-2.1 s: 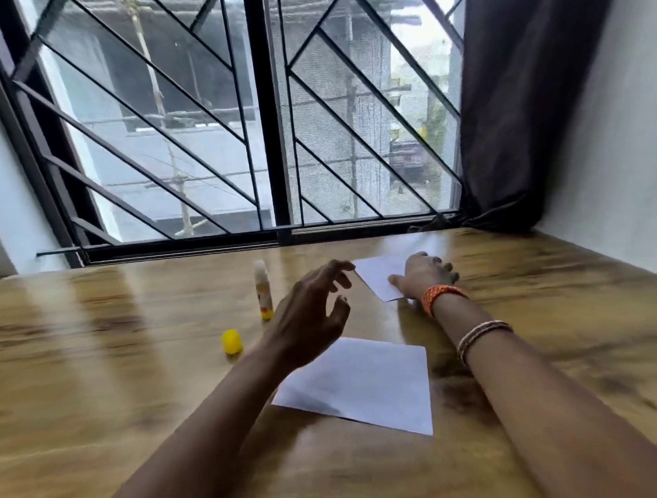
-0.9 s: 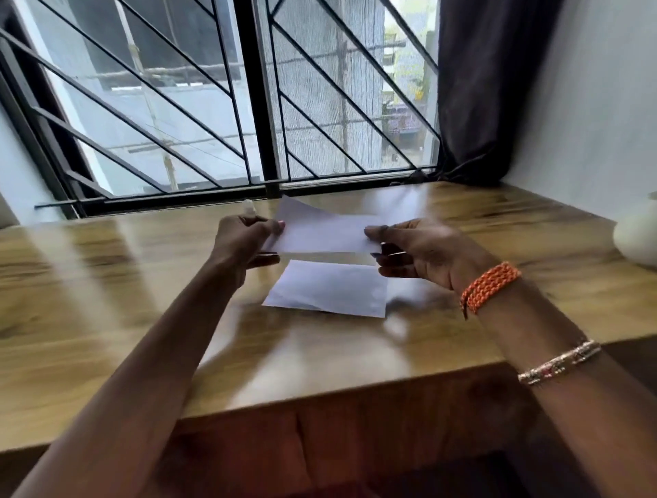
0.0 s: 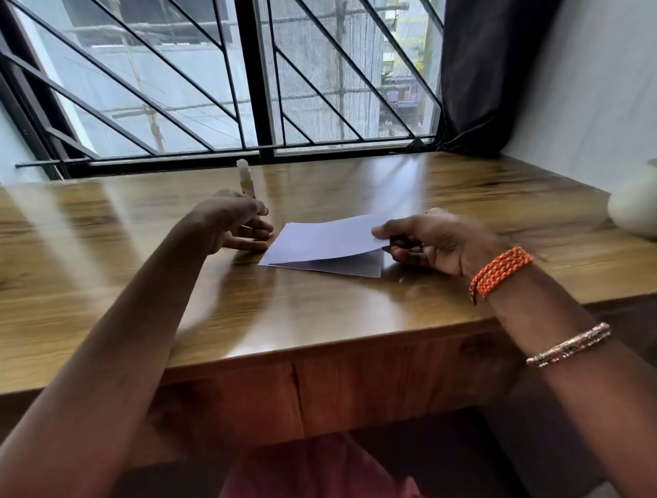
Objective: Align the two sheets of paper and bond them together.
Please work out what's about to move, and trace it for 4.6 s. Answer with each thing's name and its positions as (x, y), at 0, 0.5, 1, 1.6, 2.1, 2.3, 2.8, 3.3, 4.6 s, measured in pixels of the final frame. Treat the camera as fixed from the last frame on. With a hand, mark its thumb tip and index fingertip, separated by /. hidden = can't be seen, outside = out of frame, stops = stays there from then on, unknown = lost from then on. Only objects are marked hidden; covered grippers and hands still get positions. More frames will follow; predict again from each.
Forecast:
white paper sheet: (325, 239) (322, 241) (320, 242) (322, 243) (330, 247) stops
left hand: (265, 212)/(269, 217) (262, 215)/(268, 219) (266, 216)/(270, 218) (280, 222)/(289, 216) (321, 243)/(327, 226) (321, 251)/(328, 233) (326, 251)/(328, 236) (326, 252)/(327, 237) (311, 244)/(311, 220)
right hand: (369, 235)/(380, 235) (362, 235)/(372, 238) (359, 239)/(375, 243) (359, 244)/(373, 247) (362, 249)/(371, 249) (361, 252)/(371, 250) (364, 253)/(374, 258) (359, 252)/(382, 255) (364, 243)/(368, 222)

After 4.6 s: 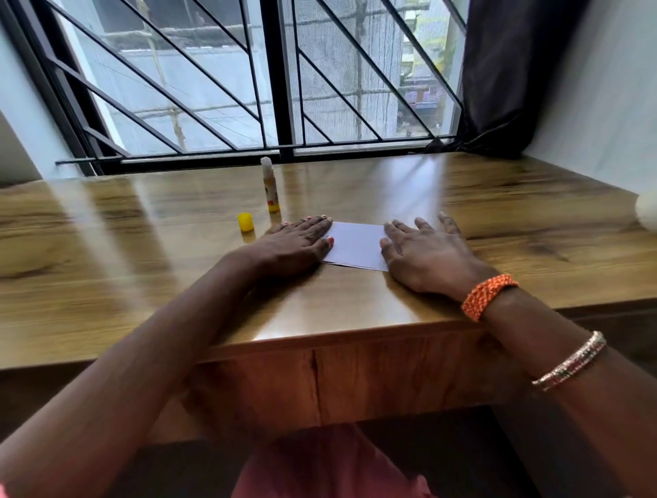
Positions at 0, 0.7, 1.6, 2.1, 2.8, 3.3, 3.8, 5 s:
white paper sheet: (351, 244) (355, 247) (321, 227) (307, 246) (327, 241) (335, 226) (356, 244) (348, 246)
left hand: (330, 240)/(330, 217) (325, 238)/(327, 218) (294, 222)/(278, 185) (298, 239)/(313, 222) (288, 241)/(314, 218) (359, 237)/(362, 221) (328, 232)/(324, 217) (322, 203)/(314, 196)
right hand: (382, 240)/(387, 219) (379, 279)/(380, 246) (288, 237)/(280, 223) (312, 233)/(310, 214) (337, 242)/(338, 217) (353, 245)/(359, 218) (372, 254)/(386, 227) (326, 196)/(322, 205)

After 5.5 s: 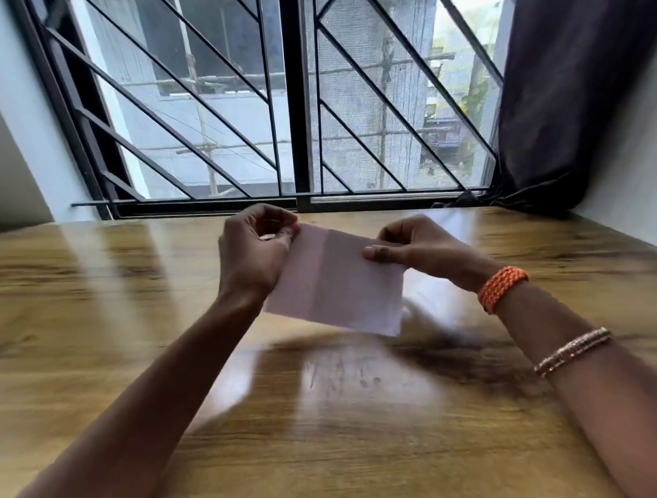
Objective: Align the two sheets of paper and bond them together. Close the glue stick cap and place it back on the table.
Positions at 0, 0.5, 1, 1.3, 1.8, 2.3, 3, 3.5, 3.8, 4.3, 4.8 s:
white paper sheet: (337, 279) (390, 280) (568, 355) (521, 318) stops
glue stick: (274, 248) (274, 248) (274, 248) (274, 248) (274, 248) (268, 231) (285, 225) (282, 221) (280, 218) (288, 225) (287, 219)
left hand: (297, 224)/(300, 219) (334, 272)/(333, 242) (470, 326)/(469, 318) (473, 301)/(457, 303) (249, 251)/(251, 250) (255, 229)/(248, 215) (292, 220)/(299, 211) (287, 213)/(293, 213) (280, 210)/(290, 207) (292, 213)/(302, 220) (298, 221)/(311, 216)
right hand: (362, 253)/(376, 263) (404, 228)/(406, 212) (501, 282)/(510, 278) (521, 294)/(522, 291) (306, 258)/(312, 251) (258, 251)/(259, 254) (291, 238)/(290, 256) (304, 231)/(316, 228) (285, 228)/(310, 225) (318, 229)/(314, 228) (304, 217)/(317, 232)

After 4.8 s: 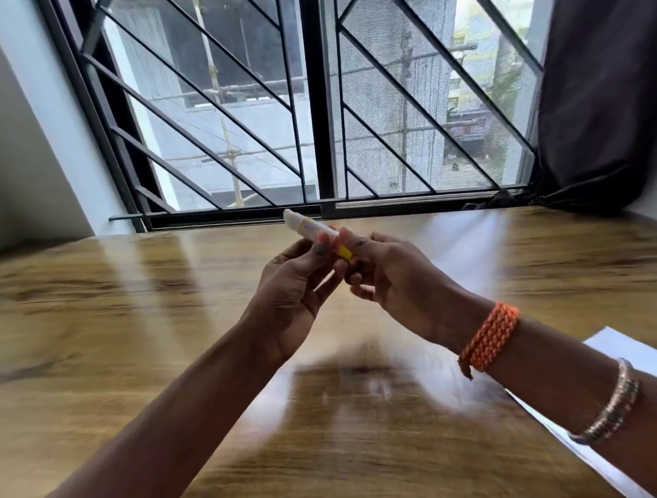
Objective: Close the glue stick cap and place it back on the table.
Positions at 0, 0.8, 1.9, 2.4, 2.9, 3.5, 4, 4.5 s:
glue stick: (318, 234) (333, 234) (324, 250) (314, 245) (318, 250) (324, 251) (319, 250) (327, 242)
left hand: (331, 237)/(343, 230) (333, 239)/(345, 235) (332, 239)/(342, 267) (322, 241)/(335, 234) (326, 235)/(336, 253) (326, 238)/(338, 253) (324, 242)/(339, 237) (323, 233)/(347, 247)
right hand: (336, 232)/(350, 247) (339, 235)/(362, 241) (359, 250)/(326, 255) (324, 251)/(340, 252) (354, 258)/(336, 256) (342, 262)/(337, 249) (328, 257)/(343, 253) (338, 251)/(348, 252)

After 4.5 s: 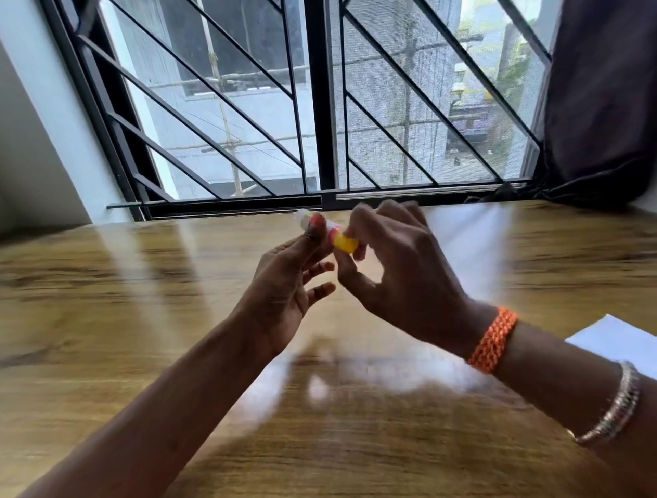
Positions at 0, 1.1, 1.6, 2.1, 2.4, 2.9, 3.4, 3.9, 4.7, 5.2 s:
glue stick: (327, 231) (327, 217) (324, 227) (290, 224) (255, 230) (255, 252) (254, 264) (279, 256) (295, 241) (307, 240)
yellow glue stick cap: hidden hidden hidden (268, 306) (268, 306) (264, 298) (233, 352) (309, 255) (321, 239) (331, 238)
left hand: (323, 222)/(347, 236) (324, 225)/(348, 229) (325, 223)/(348, 222) (295, 210)/(301, 224) (265, 218)/(261, 219) (272, 242)/(259, 247) (270, 256)/(256, 258) (291, 256)/(284, 251) (287, 247)/(294, 223) (292, 250)/(303, 231)
right hand: (339, 240)/(349, 241) (343, 231)/(326, 232) (326, 247)/(350, 239) (359, 261)/(346, 232) (314, 290)/(307, 276) (267, 298)/(269, 295) (245, 361)/(233, 324) (292, 259)/(297, 265) (306, 250)/(319, 237) (311, 239)/(325, 251)

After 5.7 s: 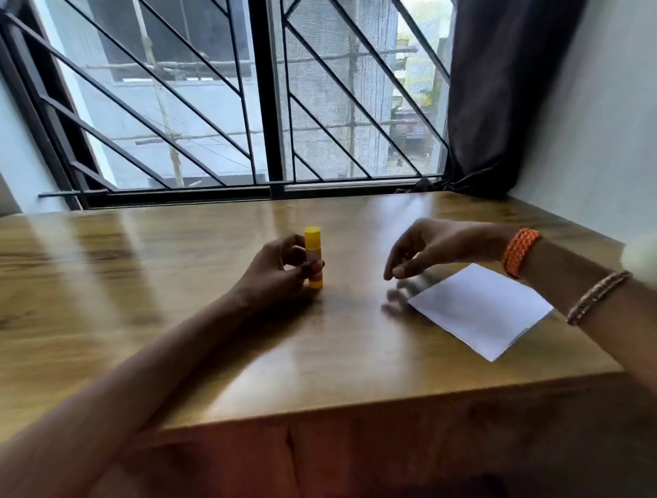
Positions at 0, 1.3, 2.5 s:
white paper sheet: (480, 308) (387, 265) (345, 262)
glue stick: (314, 263) (296, 242) (290, 222)
yellow glue stick cap: (312, 238) (292, 221) (287, 211)
left hand: (324, 265)/(319, 258) (301, 242)/(298, 237) (299, 228)/(284, 212)
right hand: (393, 278)/(385, 280) (359, 219)/(357, 214) (356, 221)/(359, 207)

